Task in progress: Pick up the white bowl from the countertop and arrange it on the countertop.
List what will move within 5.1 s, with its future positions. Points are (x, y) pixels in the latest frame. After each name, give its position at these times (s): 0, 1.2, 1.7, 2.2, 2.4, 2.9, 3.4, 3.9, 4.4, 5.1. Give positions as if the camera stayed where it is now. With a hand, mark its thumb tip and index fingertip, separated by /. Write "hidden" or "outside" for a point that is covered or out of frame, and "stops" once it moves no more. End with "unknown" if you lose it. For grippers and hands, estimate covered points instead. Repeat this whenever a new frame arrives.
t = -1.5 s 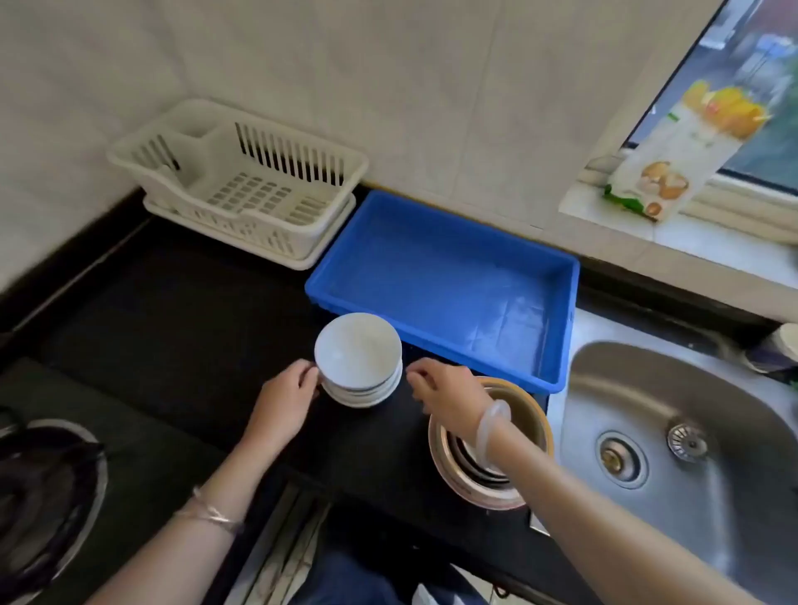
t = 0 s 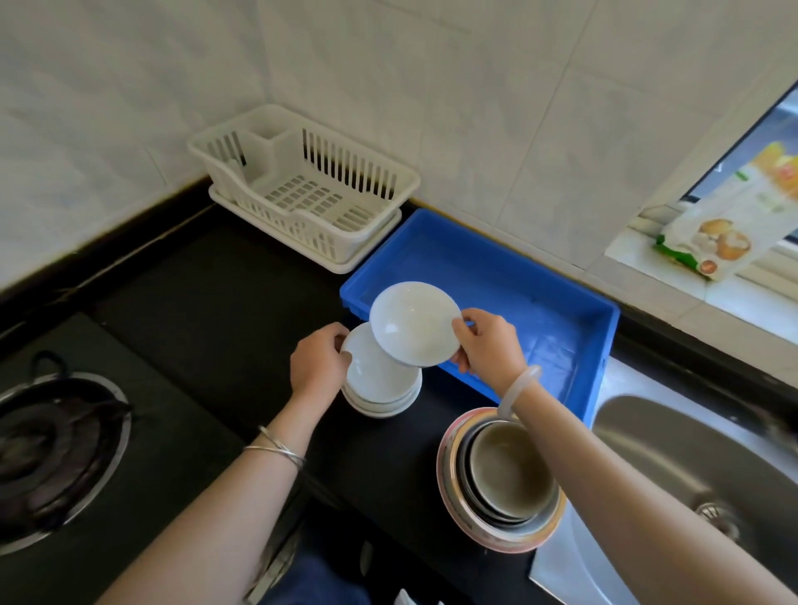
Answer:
small white bowl: (415, 323) (221, 239) (220, 239) (221, 240) (206, 231) (189, 218) stops
small white bowl: (378, 363) (155, 270) (155, 266) (154, 266) (141, 258) (131, 250) stops
small white bowl: hidden (389, 376) (389, 376) (389, 376) (389, 376) (389, 376) (389, 376) (389, 376) (389, 376) (420, 351)
left hand: (347, 346)/(352, 334) (129, 281)/(118, 274) (131, 281)/(121, 275) (142, 284)/(134, 288) (133, 276)/(122, 279) (122, 270)/(115, 274) (144, 275)/(135, 275) (306, 323)/(309, 313) (348, 360)/(343, 346) (349, 359)/(348, 344)
right hand: (459, 316)/(449, 332) (251, 247)/(248, 243) (248, 245)/(245, 243) (243, 246)/(249, 243) (228, 238)/(235, 235) (211, 229)/(217, 228) (213, 218)/(215, 218) (356, 297)/(351, 299) (417, 355)/(423, 364) (451, 341)/(449, 343)

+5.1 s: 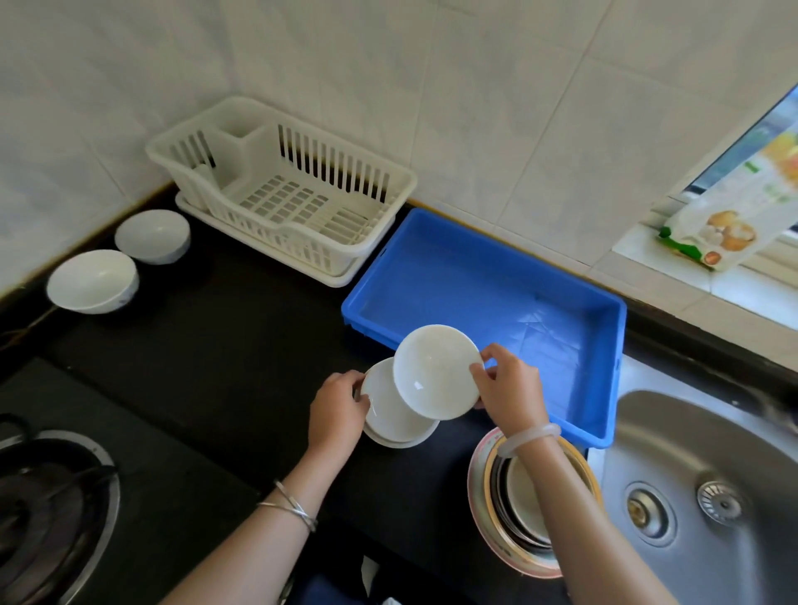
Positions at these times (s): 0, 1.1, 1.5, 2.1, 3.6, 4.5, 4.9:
small white bowl: (439, 372) (260, 285) (229, 277) (220, 275) (203, 266) stops
small white bowl: (391, 403) (171, 333) (146, 325) (152, 322) (153, 315) stops
shallow white bowl: hidden (406, 405) (406, 405) (406, 405) (406, 405) (417, 386) (400, 356)
large white bowl: hidden hidden hidden hidden hidden (386, 415) (354, 385)
left hand: (364, 389)/(360, 370) (131, 355)/(120, 345) (110, 345)/(98, 339) (122, 346)/(114, 345) (315, 375)/(318, 364) (365, 408)/(359, 389) (326, 391)/(319, 373)
right hand: (477, 363)/(474, 366) (281, 282)/(283, 274) (247, 276)/(254, 268) (240, 280)/(245, 275) (398, 348)/(396, 347) (460, 376)/(454, 368) (437, 348)/(432, 337)

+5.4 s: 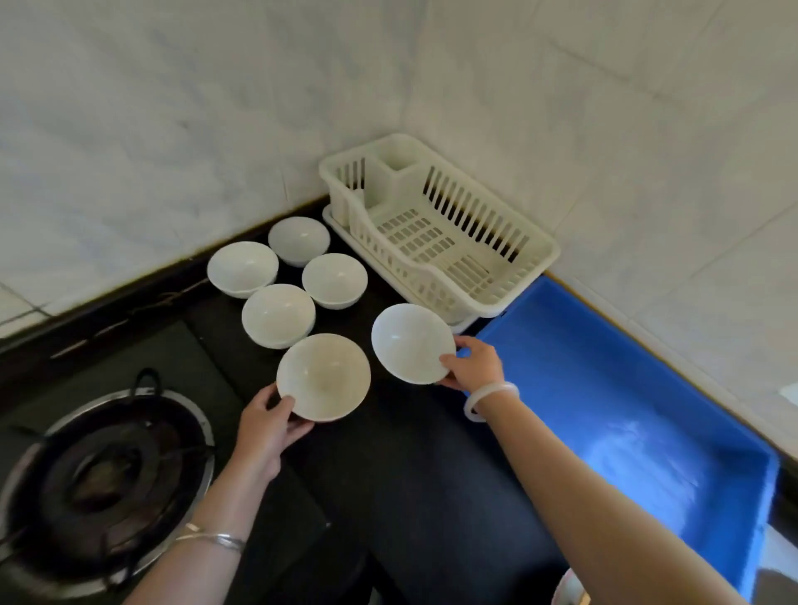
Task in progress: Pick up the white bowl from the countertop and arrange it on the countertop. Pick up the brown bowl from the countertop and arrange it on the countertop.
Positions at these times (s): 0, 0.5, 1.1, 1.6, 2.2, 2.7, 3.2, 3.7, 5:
shallow white bowl: (413, 343) (387, 331) (383, 328) stops
brown bowl: hidden hidden hidden hidden hidden outside outside outside (560, 472)
left hand: (291, 395)/(281, 381) (285, 389)/(273, 376) (287, 392)/(286, 392) (288, 393)/(286, 394) (424, 462)/(431, 457) outside/(627, 604) outside/(623, 598) (615, 601)/(620, 594) (426, 463)/(427, 464)
right hand: (441, 358)/(442, 341) (407, 345)/(414, 332) (403, 349)/(406, 339) (401, 343)/(404, 336) (518, 434)/(504, 433) outside outside outside (586, 488)/(588, 488)

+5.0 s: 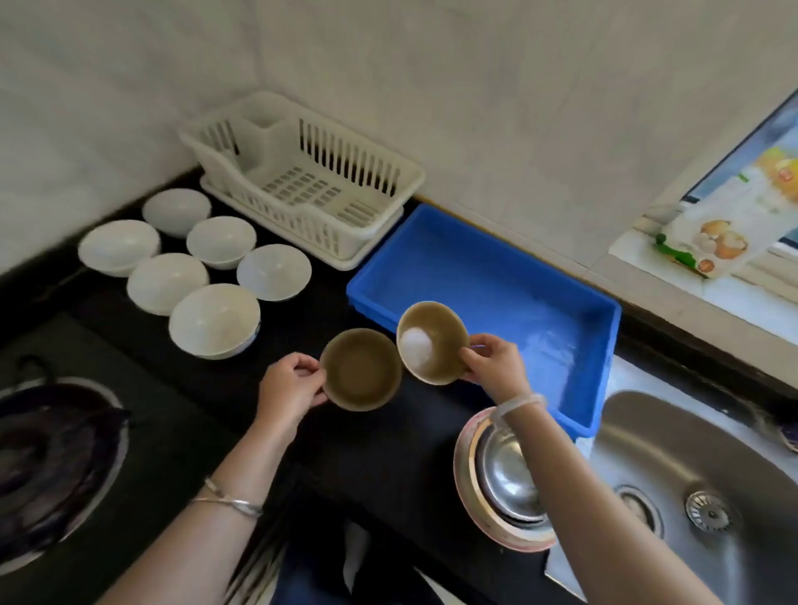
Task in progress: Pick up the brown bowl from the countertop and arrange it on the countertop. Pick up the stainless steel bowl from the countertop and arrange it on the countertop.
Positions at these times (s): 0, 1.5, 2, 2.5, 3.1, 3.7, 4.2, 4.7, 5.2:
brown bowl: (433, 342) (314, 315) stops
brown bowl: (360, 369) (275, 372) (268, 369) stops
stainless steel bowl: (514, 472) (514, 472) (514, 472) (514, 472) (559, 468) (575, 469) (514, 374) (387, 354) (373, 355)
stainless steel bowl: hidden hidden hidden hidden (511, 474) (517, 466) (446, 384) (336, 416) (330, 424)
left hand: (324, 366)/(323, 366) (230, 378)/(230, 371) (330, 359)/(328, 341) (497, 430)/(499, 424) (496, 418)/(500, 413) (497, 427)/(504, 426) (408, 368)/(411, 361) (296, 414)/(297, 405) (293, 419)/(295, 412)
right hand: (460, 352)/(457, 349) (344, 324)/(345, 322) (439, 356)/(430, 357) (561, 458)/(564, 461) (605, 474)/(611, 477) (621, 483)/(614, 476) (547, 389)/(544, 387) (419, 368)/(415, 371) (399, 367)/(398, 364)

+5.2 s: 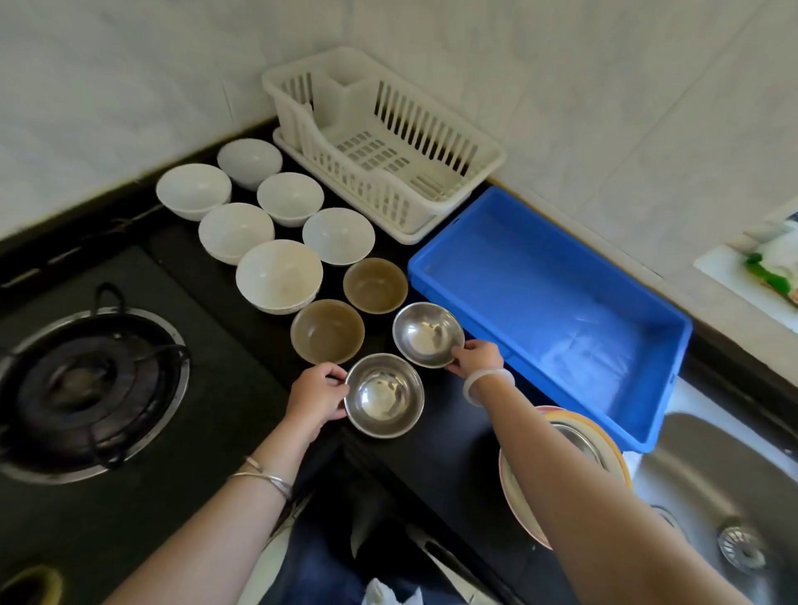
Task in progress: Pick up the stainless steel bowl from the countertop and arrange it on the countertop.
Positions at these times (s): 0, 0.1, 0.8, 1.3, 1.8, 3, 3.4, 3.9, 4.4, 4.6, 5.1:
stainless steel bowl: (566, 470) (566, 470) (566, 470) (566, 470) (566, 470) (632, 490) (652, 494) (643, 410) (493, 370) (484, 376) (483, 381)
large stainless steel bowl: hidden hidden hidden hidden hidden (558, 480) (575, 481) (543, 428) (444, 443) stops
left hand: (347, 385)/(350, 378) (345, 384)/(348, 379) (334, 374)/(337, 376) (372, 361)/(373, 356) (544, 433)/(544, 419) (539, 439)/(550, 419) (564, 433)/(568, 423) (510, 387)/(514, 379) (412, 421)/(412, 413) (411, 421)/(411, 416) (412, 423)/(408, 420)
right hand: (452, 351)/(452, 347) (450, 349)/(451, 346) (449, 348)/(449, 344) (503, 360)/(492, 359) (602, 492)/(625, 486) (667, 519)/(654, 509) (681, 526)/(669, 514) (659, 436)/(655, 425) (532, 381)/(523, 383) (525, 383)/(516, 384) (529, 383)/(522, 389)

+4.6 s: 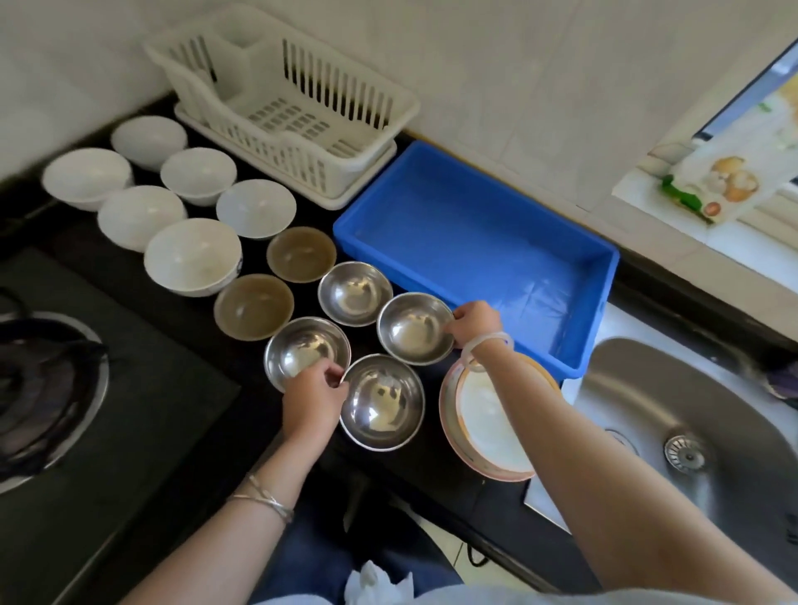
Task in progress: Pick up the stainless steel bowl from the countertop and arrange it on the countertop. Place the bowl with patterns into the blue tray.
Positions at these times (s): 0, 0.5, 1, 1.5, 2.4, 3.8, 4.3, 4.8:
white bowl with orange rim: (505, 413) (505, 413) (505, 413) (505, 413) (505, 413) (577, 444) (622, 522) (607, 527)
left hand: (346, 382)/(345, 377) (348, 383)/(342, 381) (348, 404)/(334, 409) (342, 403)/(339, 403) (375, 350)/(376, 346) (535, 381)/(545, 384) (584, 452)/(590, 450) (575, 464)/(581, 461)
right hand: (458, 329)/(450, 331) (464, 329)/(458, 336) (465, 330)/(459, 338) (472, 333)/(465, 339) (515, 332)/(507, 341) (643, 476)/(627, 483) (683, 565)/(667, 580) (658, 565)/(645, 570)

